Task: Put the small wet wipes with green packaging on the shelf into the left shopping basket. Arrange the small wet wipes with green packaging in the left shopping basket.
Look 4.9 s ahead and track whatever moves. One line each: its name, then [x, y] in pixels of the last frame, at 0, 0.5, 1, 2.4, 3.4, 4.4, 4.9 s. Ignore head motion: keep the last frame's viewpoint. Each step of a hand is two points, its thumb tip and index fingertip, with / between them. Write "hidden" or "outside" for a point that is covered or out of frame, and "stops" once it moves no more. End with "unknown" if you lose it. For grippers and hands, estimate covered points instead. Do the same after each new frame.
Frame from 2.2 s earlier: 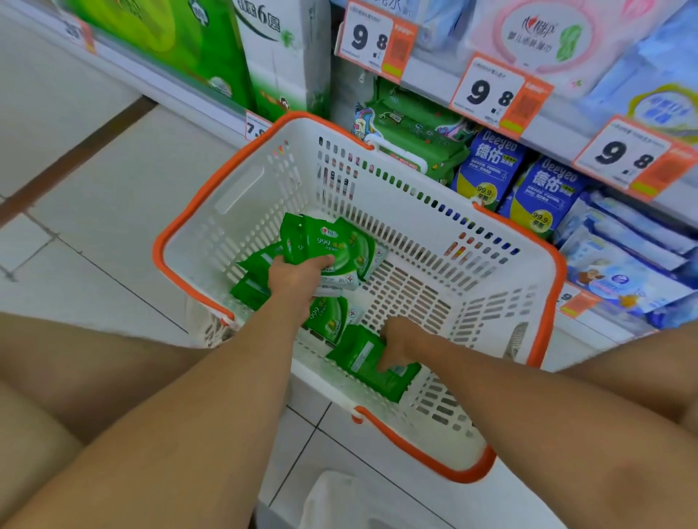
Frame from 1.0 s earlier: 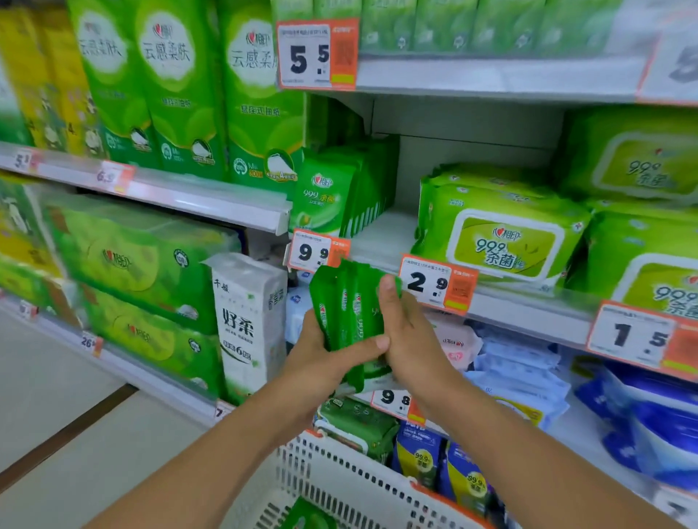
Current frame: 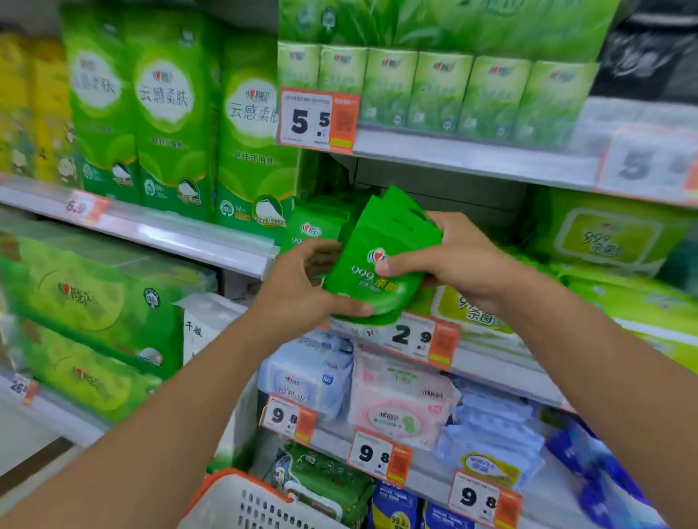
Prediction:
bunch of small green wet wipe packs: [382, 260] [383, 231] [389, 236] [399, 229] [390, 232] hidden hidden
left hand: [372, 323]/[343, 259] [300, 287]/[320, 250] [314, 279]/[325, 252] [315, 281]/[326, 252] [326, 297]/[325, 258] outside outside
right hand: [378, 277]/[378, 244] [375, 223]/[386, 218] [385, 242]/[400, 203] [400, 216]/[417, 200] [384, 216]/[398, 188] outside outside

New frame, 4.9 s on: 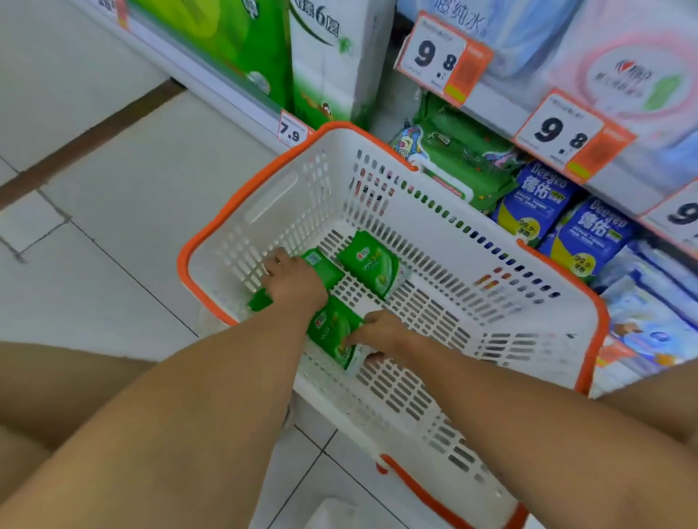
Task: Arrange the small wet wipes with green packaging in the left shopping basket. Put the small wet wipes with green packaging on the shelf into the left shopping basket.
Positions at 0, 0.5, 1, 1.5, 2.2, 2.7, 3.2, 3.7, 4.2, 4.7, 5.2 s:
bunch of small green wet wipe packs: [316, 269] [354, 283] [342, 244] [313, 253] outside hidden hidden hidden outside outside hidden
small green wet wipe pack: [337, 330] [416, 264] [371, 274] hidden hidden hidden hidden hidden hidden hidden hidden
small green wet wipe pack: [373, 264] [376, 274] [380, 285] [383, 295] hidden hidden hidden hidden hidden hidden hidden
left hand: [312, 298]/[286, 262] [354, 256]/[364, 292] [375, 254]/[360, 248] [329, 243]/[296, 226] outside unknown
right hand: [341, 343]/[359, 339] [412, 278]/[404, 261] [367, 278]/[358, 278] [382, 326]/[398, 311] outside unknown

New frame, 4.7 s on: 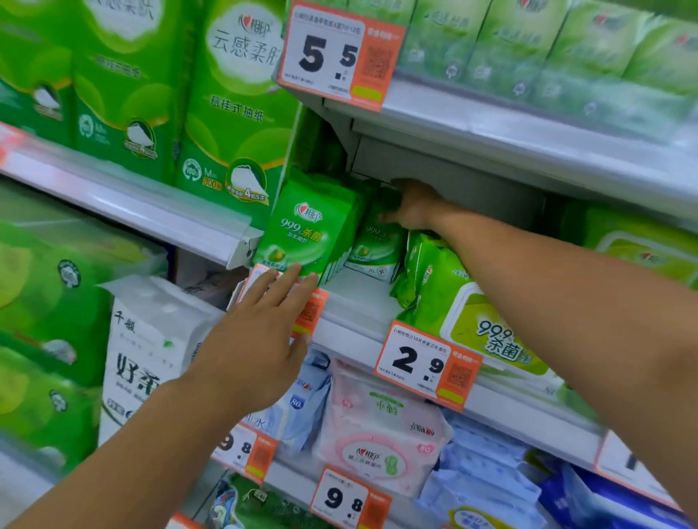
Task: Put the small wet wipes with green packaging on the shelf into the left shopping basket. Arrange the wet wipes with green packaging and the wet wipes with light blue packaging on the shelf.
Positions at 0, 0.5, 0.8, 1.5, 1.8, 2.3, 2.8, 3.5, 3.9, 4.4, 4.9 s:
bunch of small green wet wipe packs: [378, 238] [381, 242] [384, 245] [394, 259] hidden hidden hidden hidden hidden hidden hidden
small green wet wipe pack: outside outside outside [346, 462] [432, 240] [378, 239] [374, 241] [456, 223] hidden hidden hidden
left hand: [310, 327]/[317, 266] outside outside [338, 460]/[348, 386] [341, 317]/[308, 257] [316, 262]/[332, 191] [301, 260]/[320, 198] [542, 312]/[502, 252] [697, 367]/[582, 302] outside outside
right hand: [378, 216]/[393, 180] outside outside [358, 434]/[349, 400] [404, 243]/[430, 232] [376, 245]/[401, 195] [369, 267]/[381, 199] [592, 283]/[610, 261] outside outside outside

